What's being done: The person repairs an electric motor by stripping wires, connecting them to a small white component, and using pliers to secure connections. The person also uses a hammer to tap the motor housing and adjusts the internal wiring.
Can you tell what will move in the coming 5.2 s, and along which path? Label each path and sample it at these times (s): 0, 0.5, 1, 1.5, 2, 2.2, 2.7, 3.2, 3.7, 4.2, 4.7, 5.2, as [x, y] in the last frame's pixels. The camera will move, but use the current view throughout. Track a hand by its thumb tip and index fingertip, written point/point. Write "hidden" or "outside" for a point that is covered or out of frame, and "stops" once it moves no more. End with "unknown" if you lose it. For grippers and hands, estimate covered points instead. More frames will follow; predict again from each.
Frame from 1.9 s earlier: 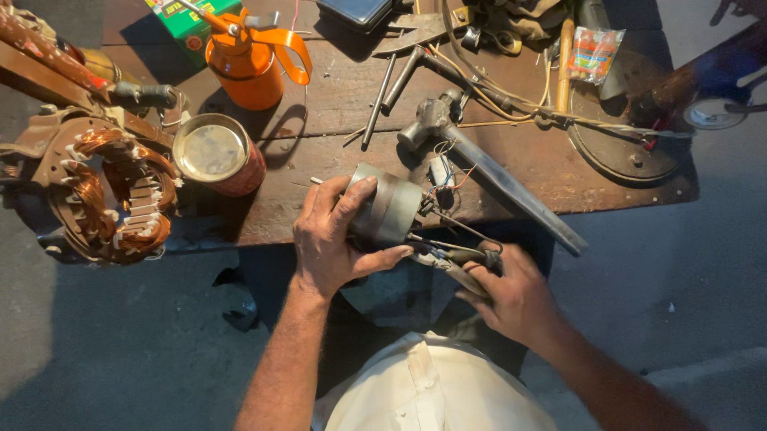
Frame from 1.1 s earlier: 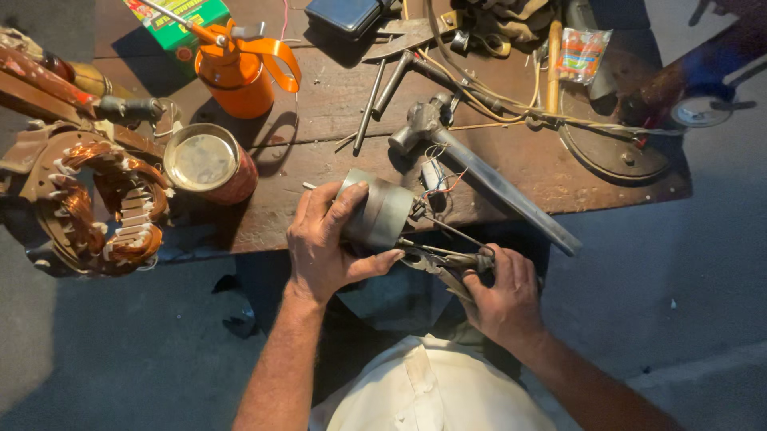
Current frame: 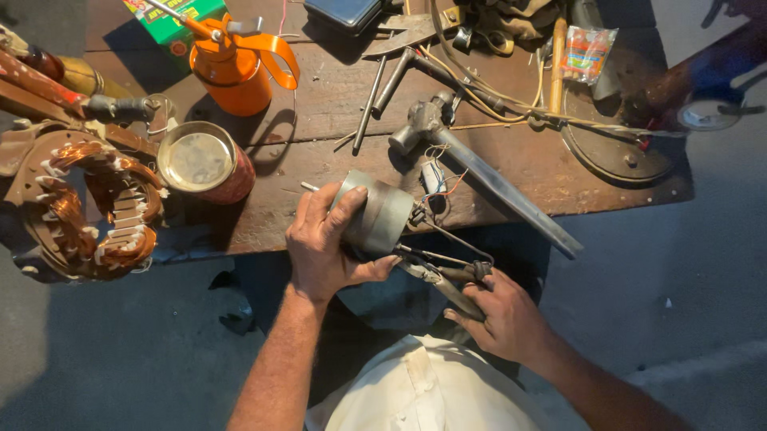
metal pliers with dark handles: [442, 283] [497, 296] [473, 229] [464, 233] [460, 240] [460, 238] [459, 242] [459, 243] [459, 241] [458, 248] stops
left hand: [401, 256]/[361, 189] [402, 260]/[366, 190] [429, 256]/[397, 183] [406, 238]/[387, 194] [407, 240]/[384, 197] [405, 242]/[384, 197] [409, 242]/[393, 195] [410, 245]/[397, 196] [413, 247]/[393, 196] [410, 239]/[394, 196] stops
right hand: [454, 318]/[464, 300] [519, 340]/[503, 299] [484, 274]/[494, 230] [479, 281]/[487, 239] [485, 291]/[490, 244] [484, 292]/[489, 245] [481, 288]/[485, 247] [482, 293]/[490, 249] [483, 292]/[492, 249] [478, 292]/[476, 260] [479, 294]/[476, 274] [485, 293]/[494, 282]

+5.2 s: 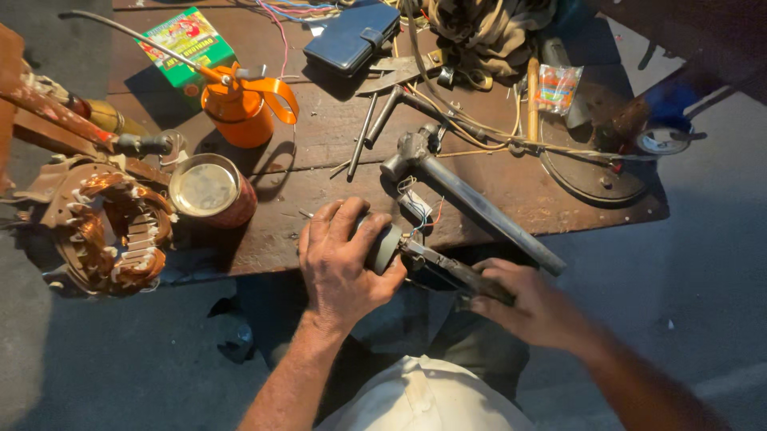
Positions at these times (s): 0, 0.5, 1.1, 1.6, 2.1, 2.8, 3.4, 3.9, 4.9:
right hand: [474, 309]/[483, 299] [470, 306]/[475, 288] [468, 307]/[468, 285] [465, 303]/[469, 270] [474, 302]/[475, 264] [472, 298]/[464, 289] [473, 296]/[475, 289] [471, 300]/[471, 279] [477, 301]/[479, 264]

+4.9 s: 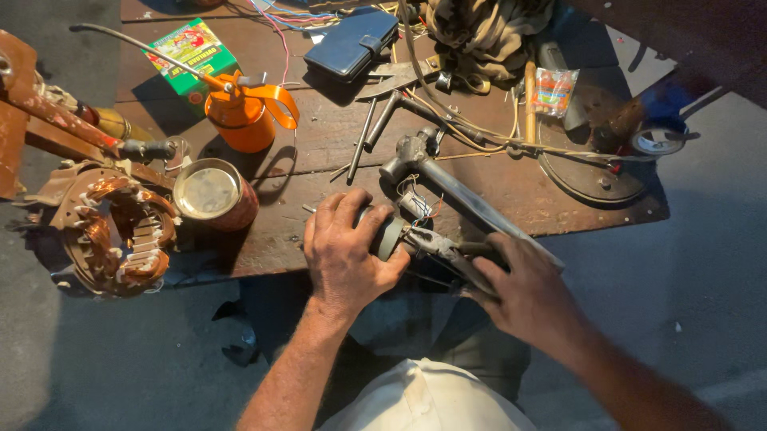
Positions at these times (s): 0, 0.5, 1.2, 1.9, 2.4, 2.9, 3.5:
metal pliers with dark handles: [449, 251] [449, 252] [448, 251] [452, 255] [450, 252] [449, 249] [508, 217]
left hand: [403, 245]/[386, 208] [402, 246]/[387, 207] [402, 244]/[386, 206] [402, 245]/[387, 209] [403, 246]/[390, 207] [399, 245]/[386, 207] [397, 215]/[374, 171]
right hand: [477, 298]/[479, 261] [473, 301]/[481, 263] [478, 298]/[479, 259] [466, 299]/[469, 264] [475, 299]/[483, 264] [476, 296]/[478, 254] [507, 250]/[510, 226]

